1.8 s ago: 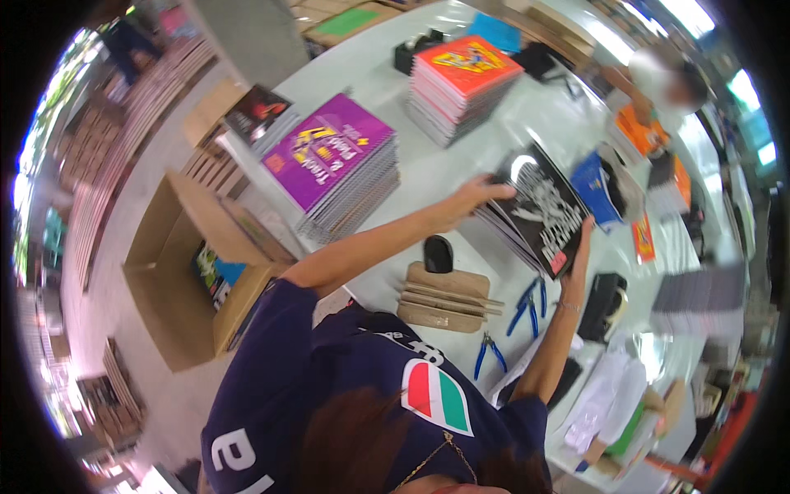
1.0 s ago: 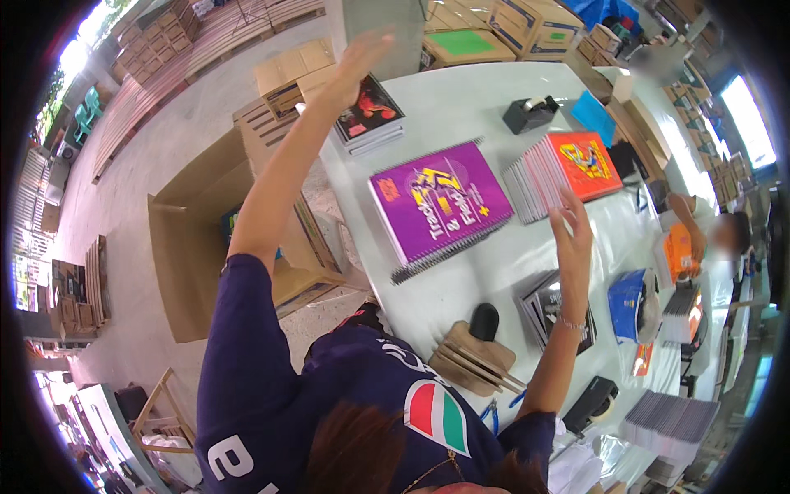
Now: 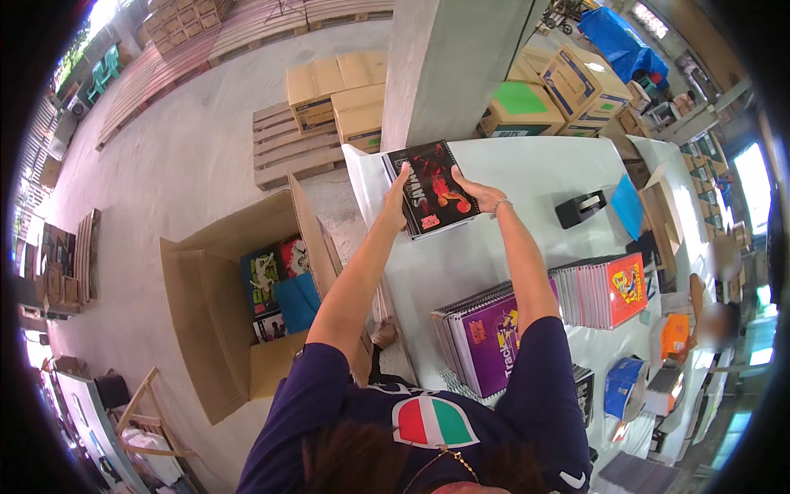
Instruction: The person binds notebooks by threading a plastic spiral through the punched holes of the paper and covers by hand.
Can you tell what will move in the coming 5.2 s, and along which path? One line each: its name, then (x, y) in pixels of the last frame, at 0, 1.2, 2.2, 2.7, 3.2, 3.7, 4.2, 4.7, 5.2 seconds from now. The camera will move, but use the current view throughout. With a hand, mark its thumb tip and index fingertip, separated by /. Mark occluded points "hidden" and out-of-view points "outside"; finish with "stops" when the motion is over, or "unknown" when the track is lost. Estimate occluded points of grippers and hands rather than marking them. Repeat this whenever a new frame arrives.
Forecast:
stack of black and red Savage notebooks: (432, 188) (427, 184) (494, 150) (635, 344) (615, 415) (593, 423) stops
brown slotted cardboard stand: (485, 426) (485, 426) (485, 426) (485, 426) (485, 426) (485, 426) (492, 431) (499, 435) (502, 440)
small black rubber pad: (506, 404) (506, 404) (506, 404) (506, 404) (506, 404) (506, 404) (502, 388) (531, 446) (537, 468)
left hand: (405, 162)/(421, 169) (394, 170)/(390, 177) (446, 142)/(455, 133) (622, 331)/(616, 298) (607, 424)/(591, 384) (538, 411)/(534, 383) (507, 382)/(509, 365) (536, 438)/(552, 434) (508, 450)/(522, 438)
right hand: (455, 164)/(440, 186) (451, 166)/(444, 190) (601, 175)/(561, 169) (644, 389)/(643, 336) (621, 445)/(618, 422) (598, 436)/(585, 420) (503, 447)/(517, 438) (526, 460)/(546, 451) (560, 454)/(572, 452)

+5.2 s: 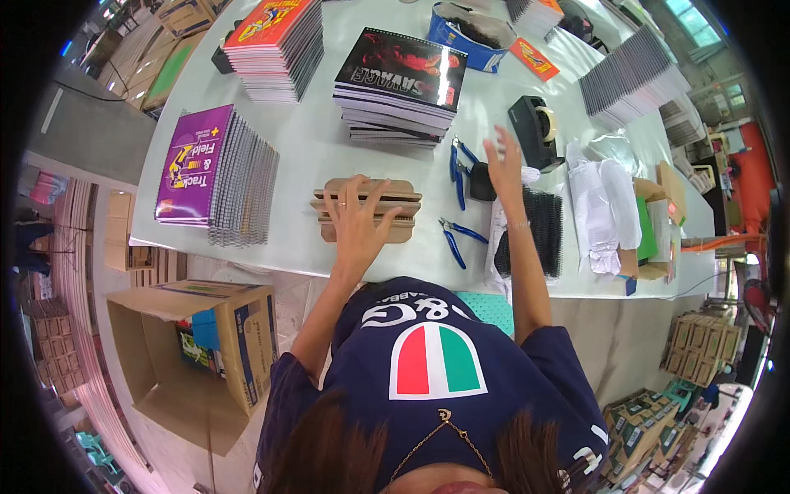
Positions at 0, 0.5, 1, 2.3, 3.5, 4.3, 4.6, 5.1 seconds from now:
black and red Savage notebook: hidden (436, 67) (450, 195) (365, 200) (367, 199) (360, 196) stops
small black rubber pad: (481, 182) (481, 182) (481, 182) (481, 182) (481, 182) (481, 182) (468, 176) (428, 187)
black plastic spiral coil: hidden hidden hidden (526, 220) (440, 215) (440, 216) (436, 219) (432, 220)
left hand: (397, 209)/(387, 183) (400, 216)/(389, 195) (337, 207)/(333, 197) (339, 193)/(317, 173) (416, 216)/(403, 202) (412, 221)/(413, 205) stops
right hand: (485, 144)/(499, 128) (472, 85)/(481, 76) (474, 204)/(483, 193) (523, 206)/(528, 194) (429, 218)/(427, 208) (481, 201)/(475, 166) (451, 201)/(460, 159) (435, 191)/(420, 170)

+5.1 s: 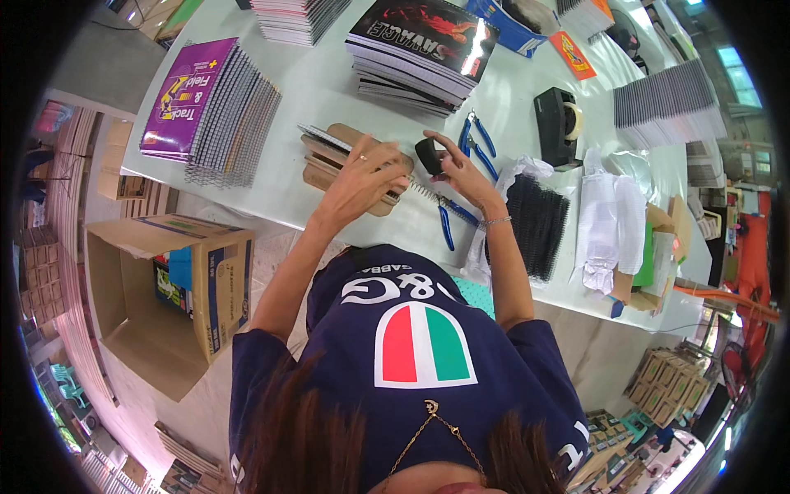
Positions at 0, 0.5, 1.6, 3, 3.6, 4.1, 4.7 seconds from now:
small black rubber pad: (430, 157) (421, 160) (413, 179) (368, 160) (355, 158) (339, 134) (355, 132)
black plastic spiral coil: (427, 193) (428, 192) (422, 203) (410, 191) (396, 185) (392, 177) (377, 165)
left hand: (402, 188)/(403, 171) (385, 182)/(378, 162) (394, 197)/(393, 143) (354, 163)/(331, 133) (342, 154)/(325, 125) (334, 150)/(328, 124) (333, 146)/(326, 116)
right hand: (436, 162)/(425, 138) (420, 178)/(410, 150) (416, 190)/(401, 157) (368, 162)/(359, 133) (348, 182)/(342, 140) (331, 155)/(338, 128) (344, 120)/(352, 133)

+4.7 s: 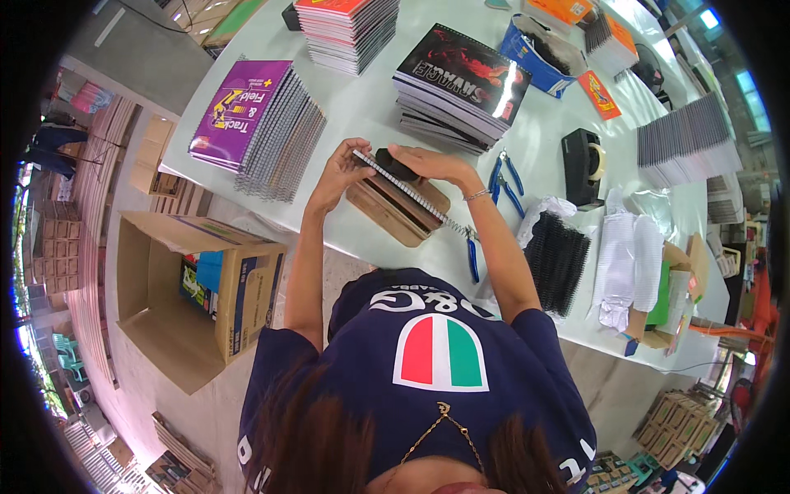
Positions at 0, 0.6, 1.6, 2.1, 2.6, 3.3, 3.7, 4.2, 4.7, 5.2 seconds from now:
black and red Savage notebook: (397, 184) (399, 186) (424, 194) (424, 192) (424, 192) (413, 187) (244, 81) (239, 103) stops
small black rubber pad: (395, 163) (380, 156) (417, 152) stops
blue-handled cutting pliers: (473, 254) (473, 254) (388, 227) (372, 220) (377, 228) (484, 233) stops
black plastic spiral coil: (413, 195) (413, 194) (429, 191) (428, 188) (430, 188) (418, 179) (209, 54) (209, 92) (214, 94) (216, 97)
left hand: (374, 174)/(369, 145) (370, 168)/(364, 140) (381, 194)/(382, 181) (374, 193)/(384, 180) (374, 193)/(382, 179) (357, 185)/(366, 172) (188, 110)/(187, 106) (194, 128)/(193, 130) (183, 134)/(192, 124) (178, 141)/(200, 122)
right hand: (386, 151)/(392, 163) (376, 155)/(374, 150) (392, 242)/(402, 211) (369, 236)/(381, 206) (378, 221)/(374, 210) (479, 238)/(493, 225) (479, 237)/(493, 223) (456, 149)/(457, 134) (315, 59)/(314, 46) (296, 67)/(298, 58)

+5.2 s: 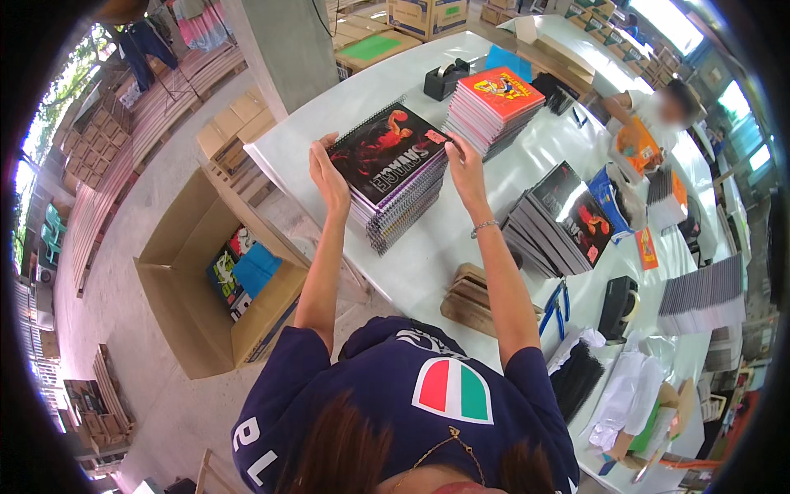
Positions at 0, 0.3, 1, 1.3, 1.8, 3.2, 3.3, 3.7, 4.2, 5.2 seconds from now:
black and red Savage notebook: hidden hidden hidden hidden hidden hidden hidden (572, 209) (589, 223) (476, 276)
left hand: (314, 143)/(336, 137) (306, 145)/(333, 138) (312, 144)/(330, 137) (317, 143)/(334, 141) (324, 127)/(326, 129) (374, 116)/(367, 111) (365, 112)/(356, 103) (370, 157)/(368, 144) (427, 244)/(436, 236) (453, 269)/(453, 236)
right hand: (447, 143)/(447, 134) (444, 148)/(446, 136) (400, 206)/(406, 188) (386, 211)/(393, 196) (421, 182)/(437, 158) (444, 175)/(469, 162) (491, 190)/(518, 174) (597, 247)/(603, 247) (605, 258)/(610, 255) (564, 344)/(574, 326)

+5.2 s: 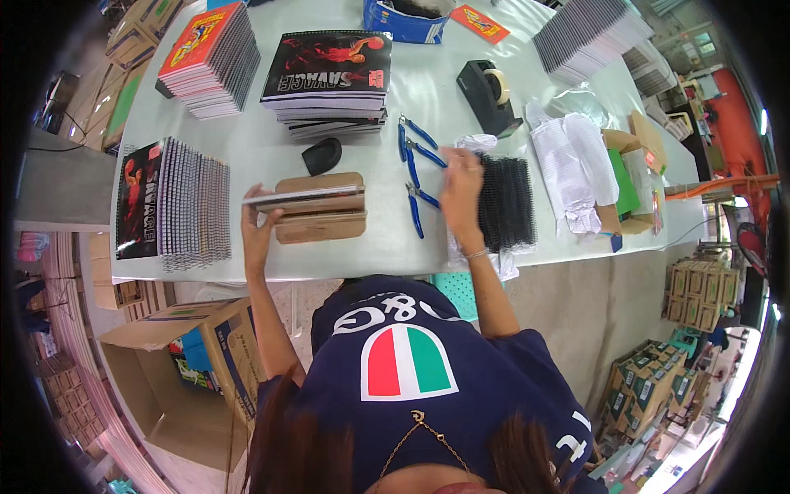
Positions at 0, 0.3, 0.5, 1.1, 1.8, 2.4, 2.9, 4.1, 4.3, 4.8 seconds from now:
black plastic spiral coil: hidden hidden hidden (513, 173) (397, 185) (406, 185) (406, 181) (408, 185) stops
left hand: (283, 209)/(261, 184) (280, 203)/(252, 174) (280, 204)/(243, 189) (382, 206)/(358, 181) (363, 204)/(351, 191) unknown
right hand: (452, 176)/(445, 152) (472, 179)/(479, 165) (472, 177)/(477, 166) (495, 170)/(496, 157) (382, 193)/(377, 185) (375, 203)/(369, 200) (372, 202)/(364, 198) (375, 197)/(368, 197) (376, 199)/(370, 198) (376, 200)/(374, 194)

